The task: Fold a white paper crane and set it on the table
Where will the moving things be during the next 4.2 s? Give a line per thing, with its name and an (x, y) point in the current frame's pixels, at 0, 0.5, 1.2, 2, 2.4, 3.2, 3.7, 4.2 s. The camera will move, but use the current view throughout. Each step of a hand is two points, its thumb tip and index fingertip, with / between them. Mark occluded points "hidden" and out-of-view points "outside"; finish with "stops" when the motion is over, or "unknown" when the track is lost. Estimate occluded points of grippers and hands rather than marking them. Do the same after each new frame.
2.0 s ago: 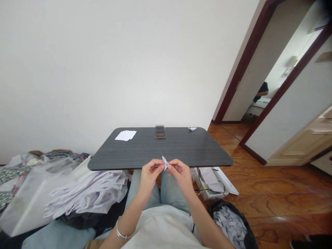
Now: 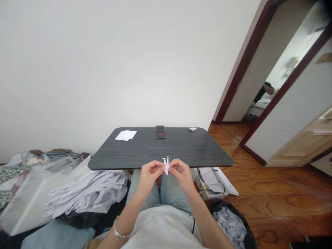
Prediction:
left hand: (166, 168)/(165, 167) (166, 169)/(167, 168) (166, 167)/(163, 167) (166, 169)/(161, 163) (165, 167)/(162, 162) (166, 167)/(163, 164) (160, 162)/(163, 164) (163, 164)/(162, 172)
right hand: (169, 168)/(169, 168) (170, 167)/(169, 169) (168, 167)/(170, 166) (168, 167)/(171, 165) (166, 170)/(170, 164) (167, 167)/(170, 163) stops

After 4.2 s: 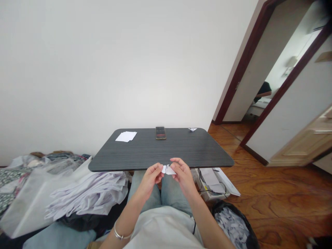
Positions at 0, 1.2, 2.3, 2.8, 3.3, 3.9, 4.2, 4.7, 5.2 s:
left hand: (164, 165)/(163, 173) (164, 166)/(161, 172) (162, 165)/(158, 172) (163, 165)/(160, 172) (158, 161)/(158, 171) (159, 166)/(161, 167) (162, 167)/(163, 168) (161, 169)/(161, 166) (156, 166)/(157, 168)
right hand: (171, 165)/(171, 161) (172, 166)/(175, 175) (174, 165)/(176, 175) (171, 165)/(174, 173) (172, 164)/(176, 174) (173, 163)/(173, 164) (171, 165)/(171, 162) (173, 164)/(172, 166) (174, 164)/(174, 163)

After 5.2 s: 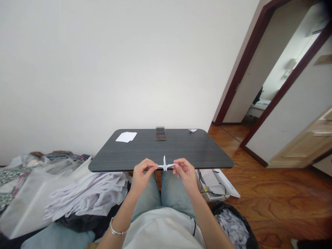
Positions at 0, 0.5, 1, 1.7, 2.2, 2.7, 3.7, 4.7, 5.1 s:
white paper crane: (165, 166) (165, 166) (165, 169) (167, 174) (165, 168) (166, 167) (166, 167) (167, 175) (171, 169)
left hand: (157, 166)/(158, 169) (157, 167)/(158, 169) (159, 164)/(160, 159) (164, 170)/(162, 168) (162, 166)/(160, 166) (162, 164)/(160, 163) (164, 167)/(161, 167) (165, 169)/(166, 168) (159, 162)/(160, 174)
right hand: (175, 165)/(174, 163) (177, 163)/(174, 164) (174, 164)/(173, 167) (173, 166)/(171, 170) (168, 170)/(168, 168) (169, 168)/(169, 168) (169, 168)/(169, 168) (168, 171)/(172, 177) (172, 167)/(174, 170)

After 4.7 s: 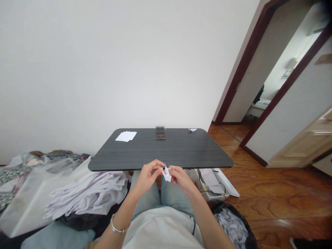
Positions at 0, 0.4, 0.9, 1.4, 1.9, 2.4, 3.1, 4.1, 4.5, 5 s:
white paper crane: (167, 174) (170, 169) (168, 168) (168, 170) (167, 170) (165, 168) (165, 166) (167, 163) (180, 153) (196, 142)
left hand: (164, 169)/(165, 167) (159, 162)/(160, 174) (166, 170)/(163, 176) (166, 170)/(161, 178) (165, 170)/(160, 178) (162, 167)/(158, 175) (159, 164)/(155, 172) (155, 160)/(155, 167) (143, 155)/(143, 160) (138, 146)/(137, 150)
right hand: (167, 171)/(171, 177) (171, 166)/(174, 170) (171, 163)/(174, 169) (172, 164)/(176, 170) (171, 165)/(176, 171) (170, 165)/(175, 173) (172, 163)/(175, 171) (175, 159)/(176, 166) (188, 151)/(189, 157) (202, 139)/(201, 139)

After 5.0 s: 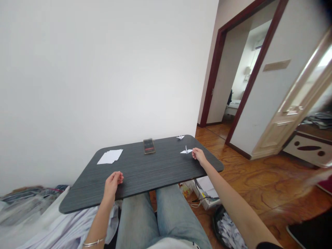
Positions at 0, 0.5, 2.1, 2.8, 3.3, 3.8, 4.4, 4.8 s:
white paper crane: (186, 151) (186, 146) (184, 141) stops
left hand: (122, 172)/(122, 176) (125, 163)/(124, 167) unknown
right hand: (191, 149)/(190, 148) (188, 141)/(188, 140) (188, 134)/(188, 138) (190, 132)/(189, 135) (180, 147)/(179, 148) (169, 165)/(170, 155) (168, 169)/(170, 162) (168, 170)/(170, 163)

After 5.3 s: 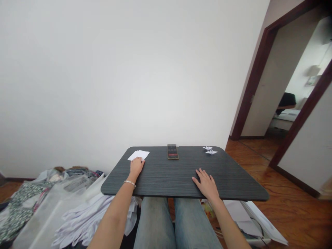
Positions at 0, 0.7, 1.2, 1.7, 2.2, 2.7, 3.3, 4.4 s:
white square paper sheet: (140, 155) (140, 156) (148, 157) (159, 165) (171, 176) (176, 185) (177, 184) (178, 193)
left hand: (144, 160)/(142, 159) (142, 161)/(140, 159) (146, 162)/(149, 159) (158, 175)/(160, 168) (169, 186)/(172, 177) (175, 197)/(177, 188) (172, 192)/(175, 191) (170, 194)/(173, 197)

